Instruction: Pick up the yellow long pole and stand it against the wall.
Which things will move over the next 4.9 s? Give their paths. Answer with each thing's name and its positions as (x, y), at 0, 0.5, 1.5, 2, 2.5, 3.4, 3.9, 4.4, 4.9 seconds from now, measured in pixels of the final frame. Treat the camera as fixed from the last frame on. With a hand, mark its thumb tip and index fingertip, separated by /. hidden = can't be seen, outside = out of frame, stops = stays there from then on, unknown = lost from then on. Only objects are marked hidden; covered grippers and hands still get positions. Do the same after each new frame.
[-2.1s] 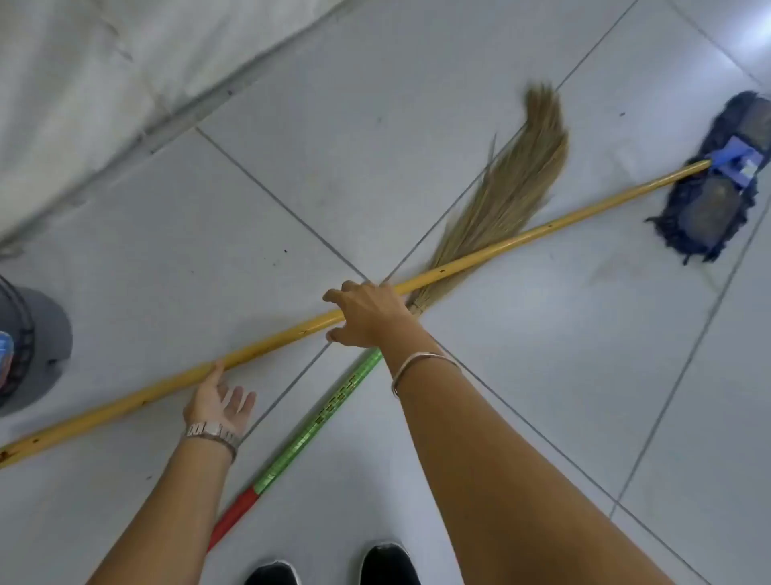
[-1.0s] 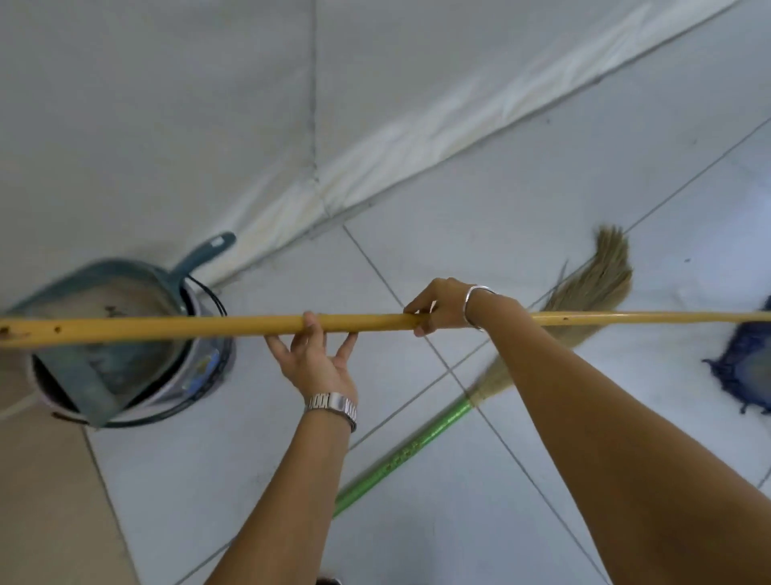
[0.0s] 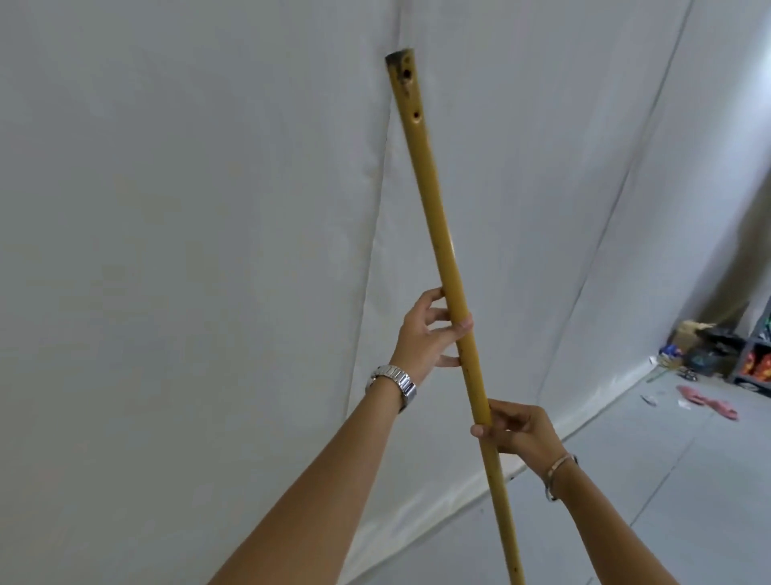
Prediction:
yellow long pole mop with blue head: (493, 464) (481, 427) hidden hidden hidden outside outside outside outside
left hand: (469, 324)/(451, 295) (550, 92)/(531, 54) unknown
right hand: (473, 437)/(473, 416) (481, 343)/(488, 307) unknown

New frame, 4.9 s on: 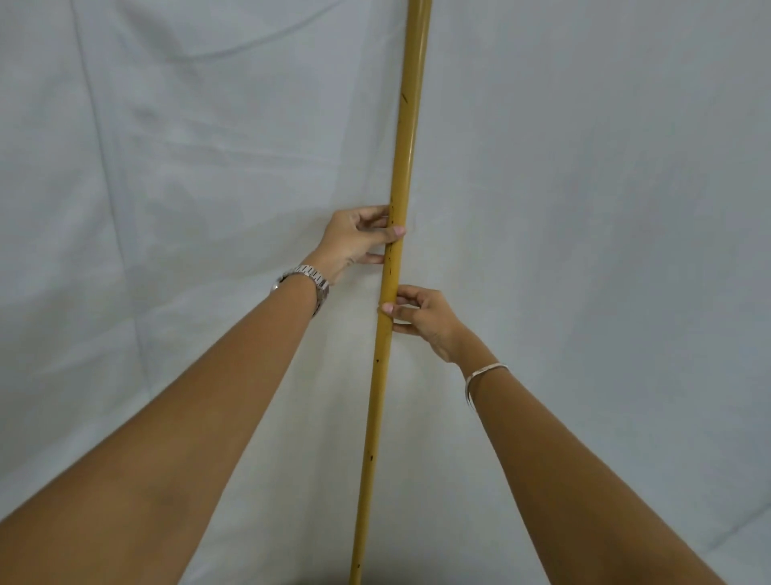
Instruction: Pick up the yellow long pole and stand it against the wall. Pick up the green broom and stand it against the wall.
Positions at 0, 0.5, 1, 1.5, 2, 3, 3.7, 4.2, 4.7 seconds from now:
yellow long pole mop with blue head: (377, 380) (378, 375) (378, 376) (378, 424) stops
left hand: (403, 235)/(395, 213) (402, 229)/(400, 221) (401, 232)/(392, 227) (459, 321)/(445, 283) outside/(753, 581) outside outside outside outside
right hand: (382, 309)/(381, 295) (382, 305)/(381, 292) (383, 305)/(382, 292) (496, 352)/(516, 314) outside outside outside outside outside

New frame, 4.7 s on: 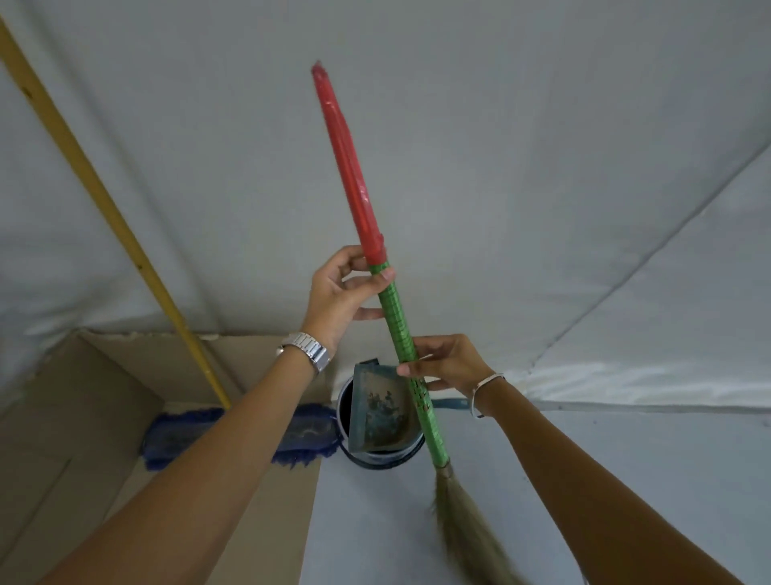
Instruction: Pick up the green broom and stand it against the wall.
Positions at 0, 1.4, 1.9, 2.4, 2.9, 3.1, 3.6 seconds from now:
grass broom with green and red handle: (422, 398) hidden outside outside outside outside outside

